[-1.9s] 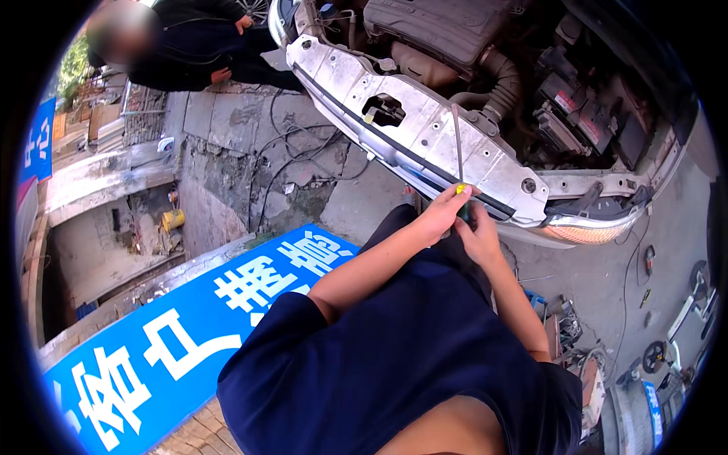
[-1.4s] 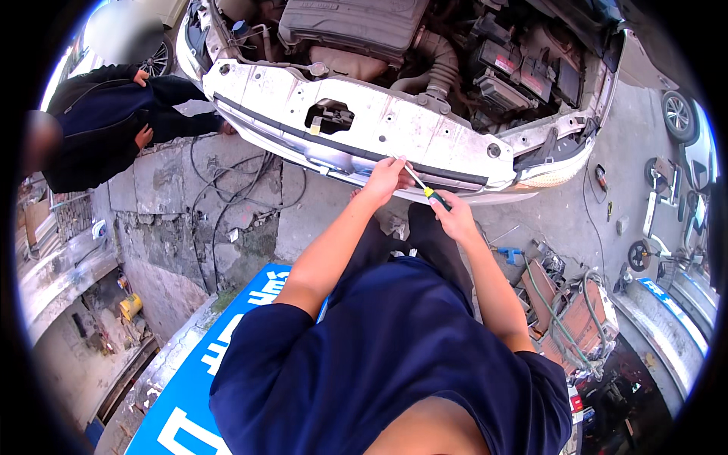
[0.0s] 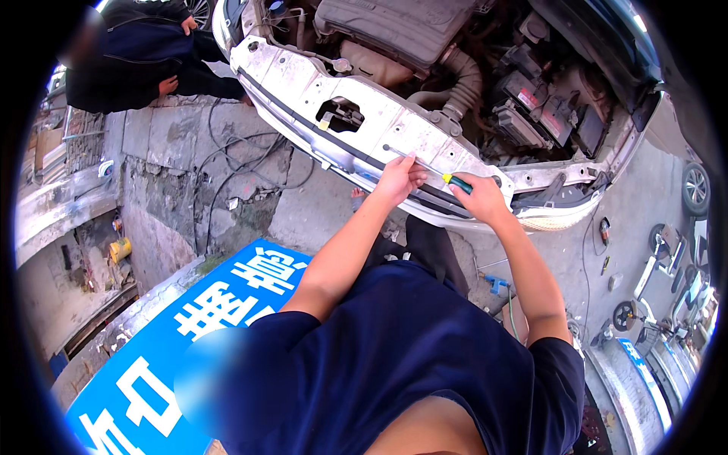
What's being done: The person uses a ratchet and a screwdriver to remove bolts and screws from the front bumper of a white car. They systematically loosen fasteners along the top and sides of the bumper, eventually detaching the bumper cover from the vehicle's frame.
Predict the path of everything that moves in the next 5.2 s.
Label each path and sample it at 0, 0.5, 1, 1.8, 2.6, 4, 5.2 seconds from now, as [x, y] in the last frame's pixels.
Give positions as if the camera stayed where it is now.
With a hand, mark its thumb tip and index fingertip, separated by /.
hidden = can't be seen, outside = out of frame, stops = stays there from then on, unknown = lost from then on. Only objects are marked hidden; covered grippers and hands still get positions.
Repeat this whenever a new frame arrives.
screwdriver with green and yellow handle: [446, 177] [446, 177] [446, 164] [445, 163] [440, 175] [406, 207] [402, 180]
left hand: [412, 153]/[417, 161] [412, 152]/[417, 160] [407, 147]/[420, 153] [383, 152]/[386, 145] [381, 152]/[385, 144] [386, 147]/[393, 143] [356, 131]/[360, 126]
right hand: [453, 187]/[455, 176] [453, 186]/[455, 175] [453, 171]/[459, 165] [449, 171]/[455, 172] [442, 180]/[450, 179] [401, 215]/[410, 218] [401, 193]/[402, 190]

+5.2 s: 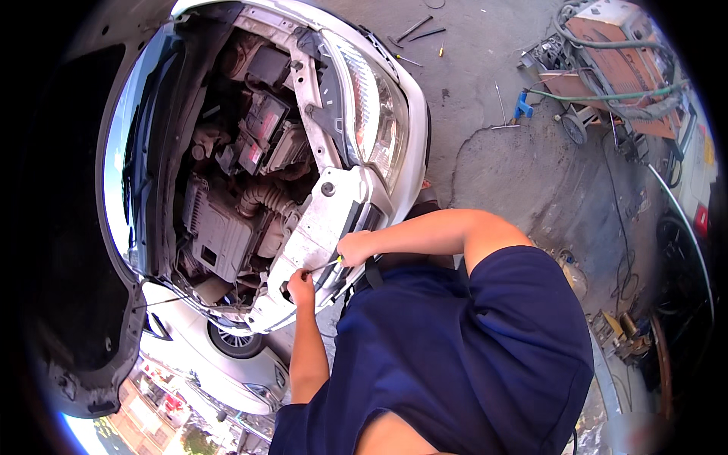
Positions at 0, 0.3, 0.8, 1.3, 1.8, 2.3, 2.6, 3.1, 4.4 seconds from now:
screwdriver with green and yellow handle: [338, 260] [339, 259] [353, 251] [366, 274] [358, 290] [355, 289] [356, 291] [354, 292] [355, 286]
left hand: [309, 276]/[306, 272] [309, 275]/[306, 271] [314, 270]/[311, 265] [318, 263]/[317, 258] stops
right hand: [346, 265]/[350, 258] [347, 263]/[352, 256] [359, 258]/[361, 245] [366, 281]/[377, 274] [355, 297]/[368, 292] [351, 297]/[364, 290] [351, 298]/[365, 291] [349, 299]/[362, 292] [350, 291]/[362, 289]

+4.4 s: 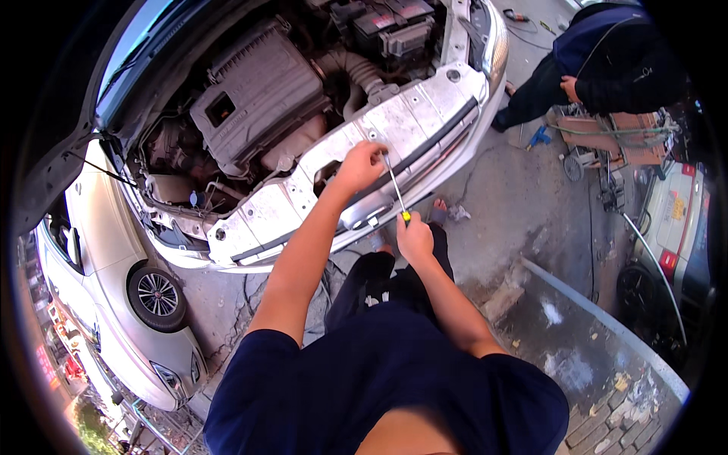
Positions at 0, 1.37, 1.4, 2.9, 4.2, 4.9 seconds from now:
screwdriver with green and yellow handle: [405, 214] [418, 208] [418, 210] [397, 211] [490, 261] [505, 288]
left hand: [377, 163]/[385, 151] [382, 162]/[384, 152] [381, 162]/[383, 153] [385, 181]/[381, 179] [414, 203]/[415, 194] [421, 247]/[416, 240]
right hand: [398, 217]/[409, 223] [416, 209]/[422, 216] [416, 210]/[422, 217] [394, 211]/[396, 220] [486, 253]/[479, 262] [506, 286]/[500, 286]

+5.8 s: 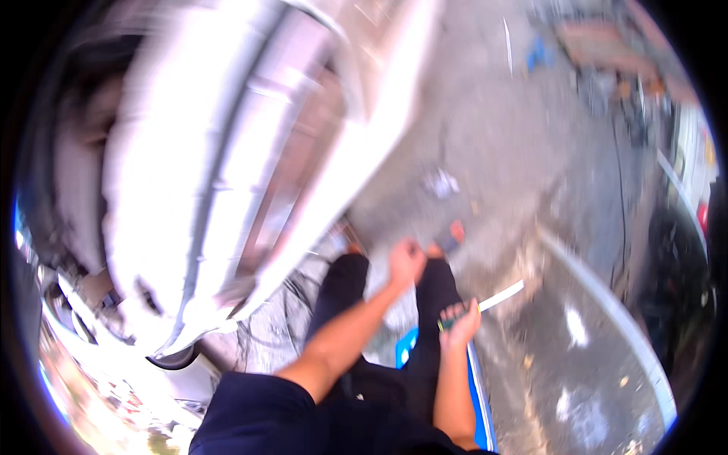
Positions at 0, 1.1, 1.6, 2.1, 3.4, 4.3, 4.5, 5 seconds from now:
screwdriver with green and yellow handle: [478, 308] [560, 151] [225, 273] [217, 345] [190, 347] [197, 350] stops
right hand: [477, 300]/[467, 307] [545, 139]/[543, 156] [246, 321]/[229, 266] [229, 366]/[226, 339] [189, 357]/[196, 344] [198, 359]/[203, 347] stops

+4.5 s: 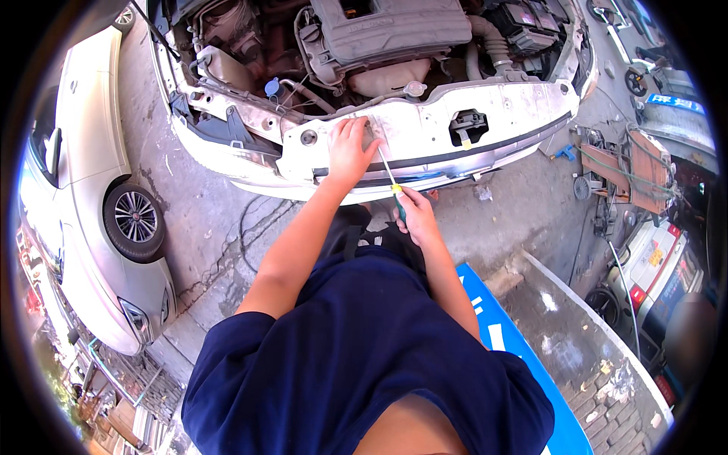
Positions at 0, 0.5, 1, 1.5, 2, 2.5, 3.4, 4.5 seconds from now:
screwdriver with green and yellow handle: [396, 187] [393, 185] [385, 188] [385, 187] [387, 183] [386, 184] [443, 102] [414, 69]
left hand: [378, 142]/[365, 118] [375, 140]/[359, 119] [365, 135]/[361, 120] [357, 126]/[362, 119] [356, 126]/[362, 118] [357, 126]/[362, 119] [394, 100]/[413, 100] [377, 94]/[393, 90]
right hand: [400, 193]/[393, 188] [397, 191]/[388, 189] [387, 196]/[381, 196] [388, 189]/[378, 201] [384, 190]/[388, 187] [383, 191]/[388, 187] [448, 105]/[455, 98] [419, 65]/[422, 58]

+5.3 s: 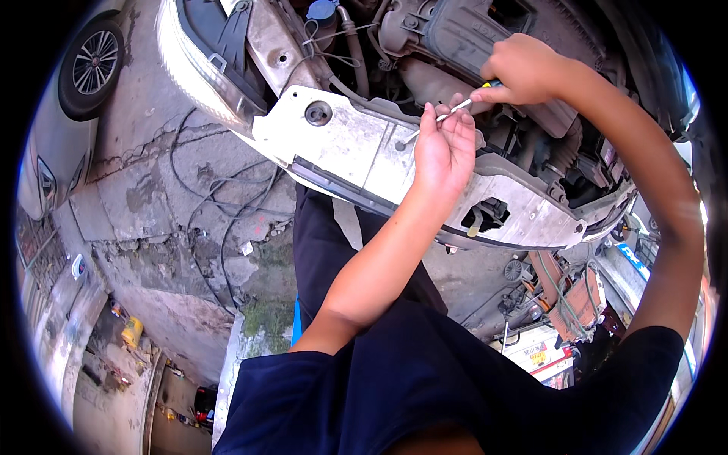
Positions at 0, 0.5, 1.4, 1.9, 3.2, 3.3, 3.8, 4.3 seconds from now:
screwdriver with green and yellow handle: [483, 89] [473, 99] [385, 237] [382, 234] [363, 201] [364, 211] [370, 202] [392, 258]
small dark plastic clip: [399, 146] [399, 146] [399, 146] [399, 146] [399, 146] [399, 146] [403, 144] [429, 147]
left hand: [425, 104]/[440, 111] [425, 104]/[440, 110] [389, 138]/[398, 132] [390, 131]/[395, 123] [385, 126]/[395, 119] [386, 127]/[394, 120] [385, 127]/[394, 119] [408, 133]/[412, 122]
right hand: [483, 98]/[507, 79] [472, 95]/[510, 80] [381, 247]/[382, 240] [376, 244]/[379, 235] [356, 210]/[360, 210] [358, 218]/[360, 217] [364, 210]/[370, 205] [387, 265]/[390, 259]

